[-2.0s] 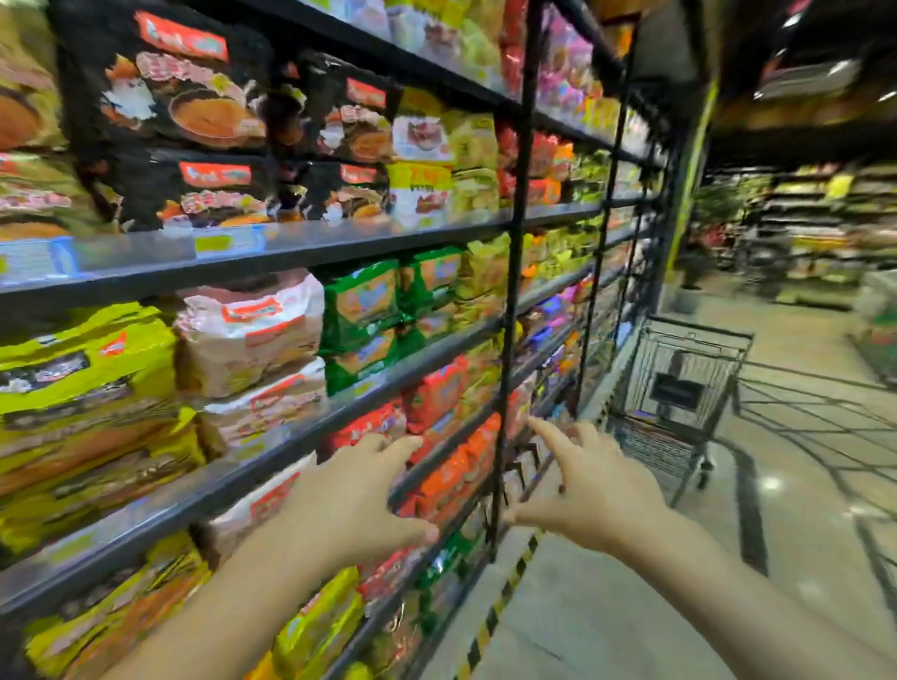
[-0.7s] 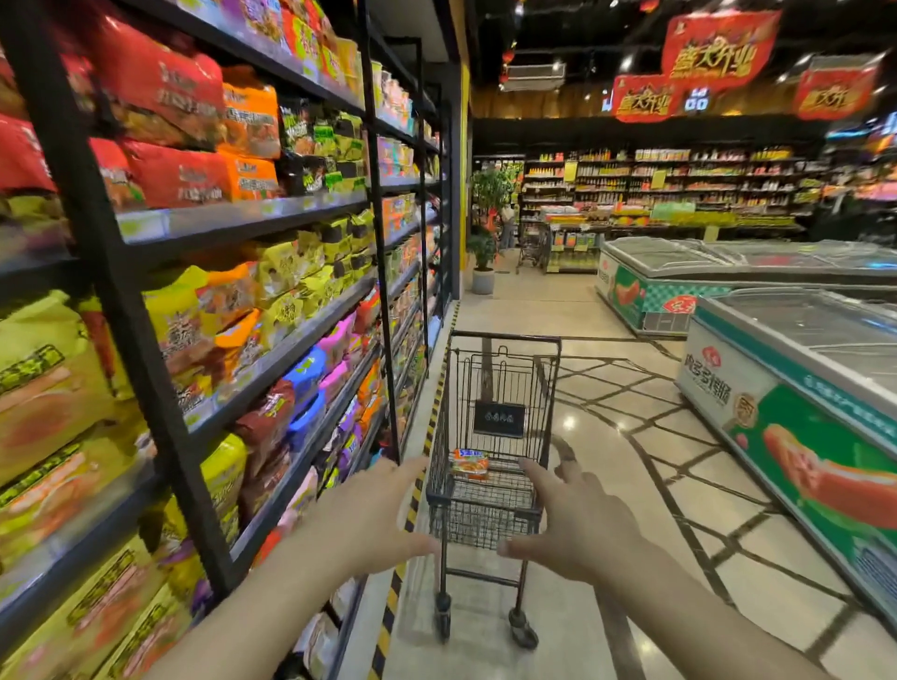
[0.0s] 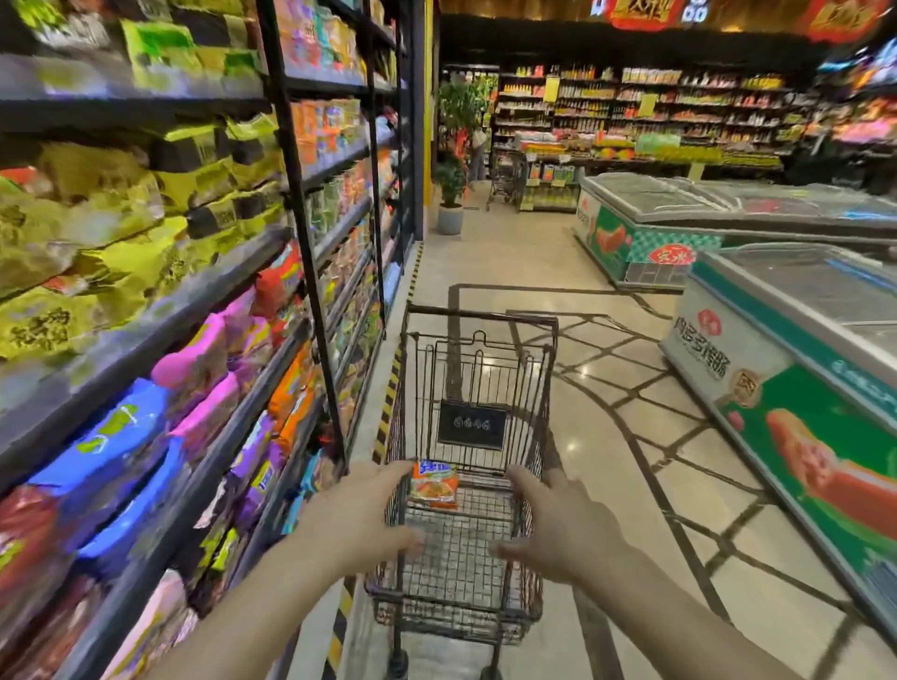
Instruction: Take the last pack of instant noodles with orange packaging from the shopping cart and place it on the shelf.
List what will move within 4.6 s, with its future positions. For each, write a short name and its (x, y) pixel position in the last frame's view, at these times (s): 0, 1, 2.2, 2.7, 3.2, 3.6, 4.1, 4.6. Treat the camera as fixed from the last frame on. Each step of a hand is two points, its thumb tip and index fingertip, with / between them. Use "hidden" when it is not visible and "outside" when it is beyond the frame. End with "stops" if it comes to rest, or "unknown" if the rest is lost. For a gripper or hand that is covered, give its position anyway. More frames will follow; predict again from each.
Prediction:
orange and green instant noodle pack: (435, 484) (435, 484) (443, 459) (438, 401) (350, 320) (216, 333) outside hidden
left hand: (431, 524)/(415, 450) (439, 470)/(432, 460) (443, 478)/(425, 457) (430, 429)/(416, 384) (343, 373)/(297, 303) (233, 390)/(108, 328) unknown
right hand: (479, 542)/(505, 456) (458, 459)/(468, 444) (456, 472)/(458, 456) (451, 420)/(465, 396) (387, 342)/(395, 302) (287, 343)/(278, 292) outside unknown

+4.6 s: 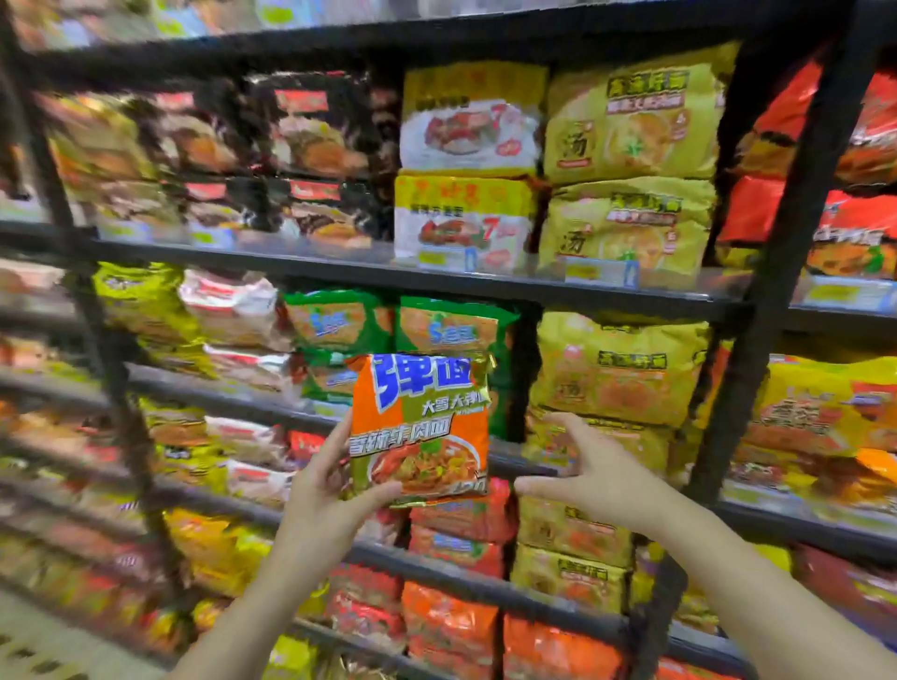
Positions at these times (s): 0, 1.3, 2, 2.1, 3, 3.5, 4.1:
orange and green instant noodle pack: (419, 426) outside outside outside outside outside outside
left hand: (400, 490)/(368, 409) outside outside outside outside outside outside
right hand: (514, 484)/(535, 413) outside/(5, 326) outside outside outside outside outside

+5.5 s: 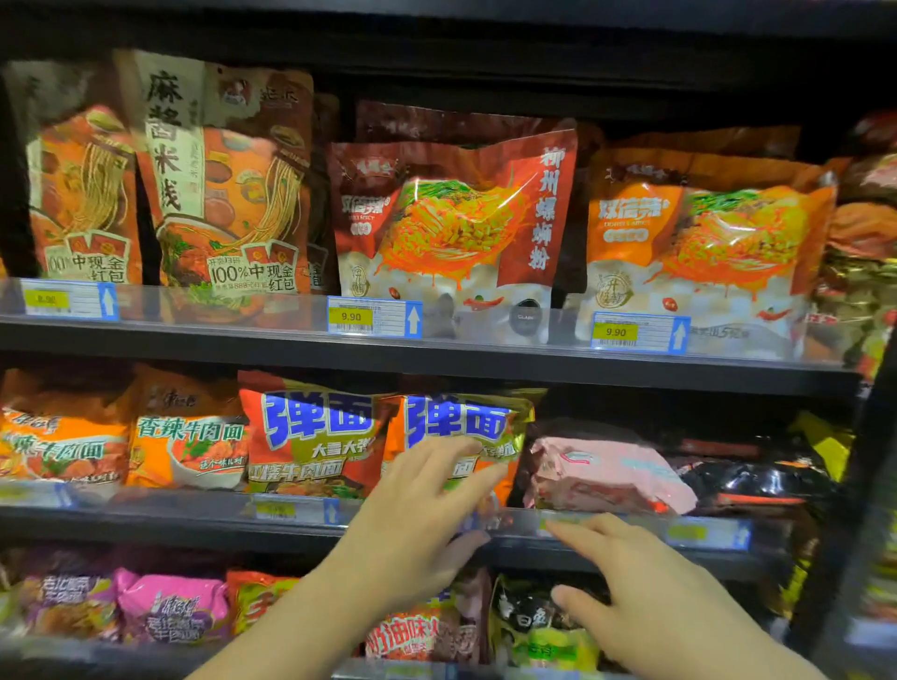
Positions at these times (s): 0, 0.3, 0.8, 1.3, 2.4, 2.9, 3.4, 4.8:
pink instant noodle pack: (607, 477) (609, 462) (622, 464) (600, 463) (618, 476) (599, 445) (588, 441) (592, 435)
black instant noodle pack: (750, 481) (750, 481) (750, 481) (750, 481) (751, 477) (704, 450) stops
left hand: (482, 536)/(497, 470) (565, 533)/(597, 480) (578, 501)/(595, 427) (582, 508)/(589, 431) (678, 537)/(675, 475) (632, 462)/(620, 440) (638, 479)/(607, 447) (640, 483)/(598, 456)
right hand: (540, 577)/(532, 495) (609, 524)/(595, 450) (632, 519)/(611, 448) (629, 508)/(618, 432) (746, 547)/(748, 463) (701, 477)/(690, 452) (697, 480)/(692, 446) (682, 461)/(710, 462)

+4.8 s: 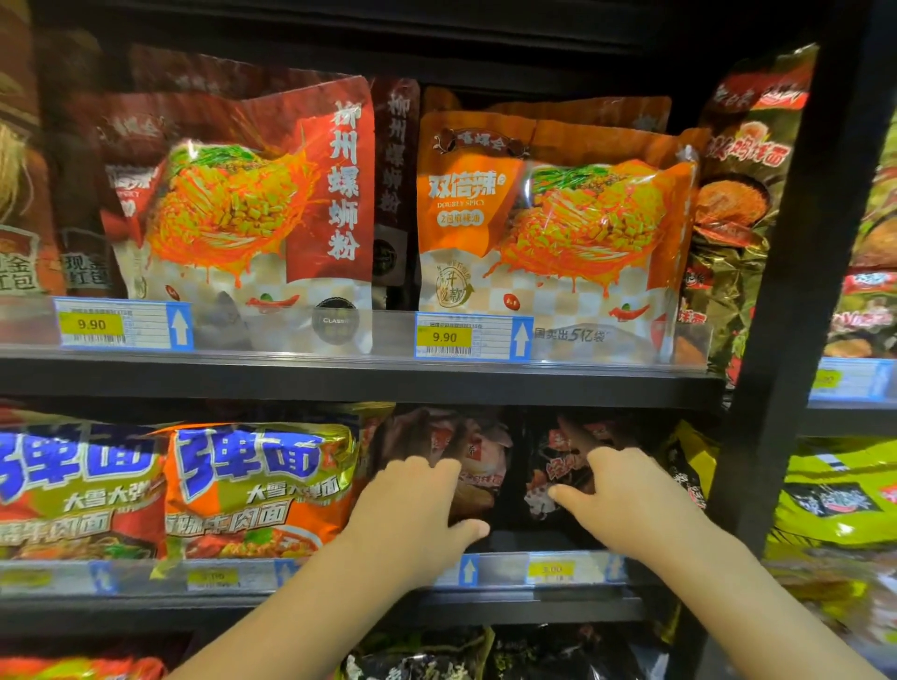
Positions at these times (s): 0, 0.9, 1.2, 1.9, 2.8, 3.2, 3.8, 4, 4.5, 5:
pink instant noodle pack: (446, 456) (454, 488) (466, 488) (462, 503) (459, 520) stops
black instant noodle pack: (575, 463) (586, 493) (588, 490) (590, 488) (590, 488) (590, 488) hidden hidden hidden hidden
left hand: (491, 513)/(454, 479) (441, 526)/(458, 445) (419, 508)/(442, 451) (442, 488)/(441, 471) (362, 605)/(354, 462) outside/(31, 500) outside outside outside outside
right hand: (548, 480)/(581, 478) (553, 559)/(574, 446) (552, 564)/(574, 448) (548, 536)/(570, 440) (434, 579)/(461, 436) (129, 663)/(191, 468) outside outside outside outside

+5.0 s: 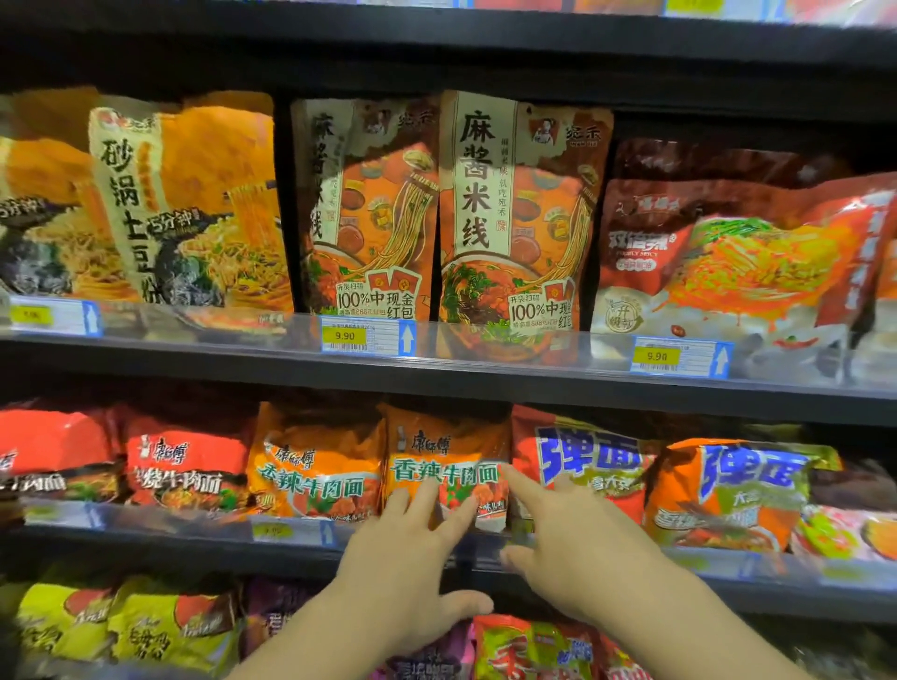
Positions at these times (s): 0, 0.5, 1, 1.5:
left hand: (499, 594)/(487, 482) (350, 556)/(344, 439) (245, 571)/(260, 469) (242, 561)/(259, 461)
right hand: (494, 546)/(495, 451) (403, 552)/(420, 447) (291, 539)/(283, 474) (301, 533)/(295, 465)

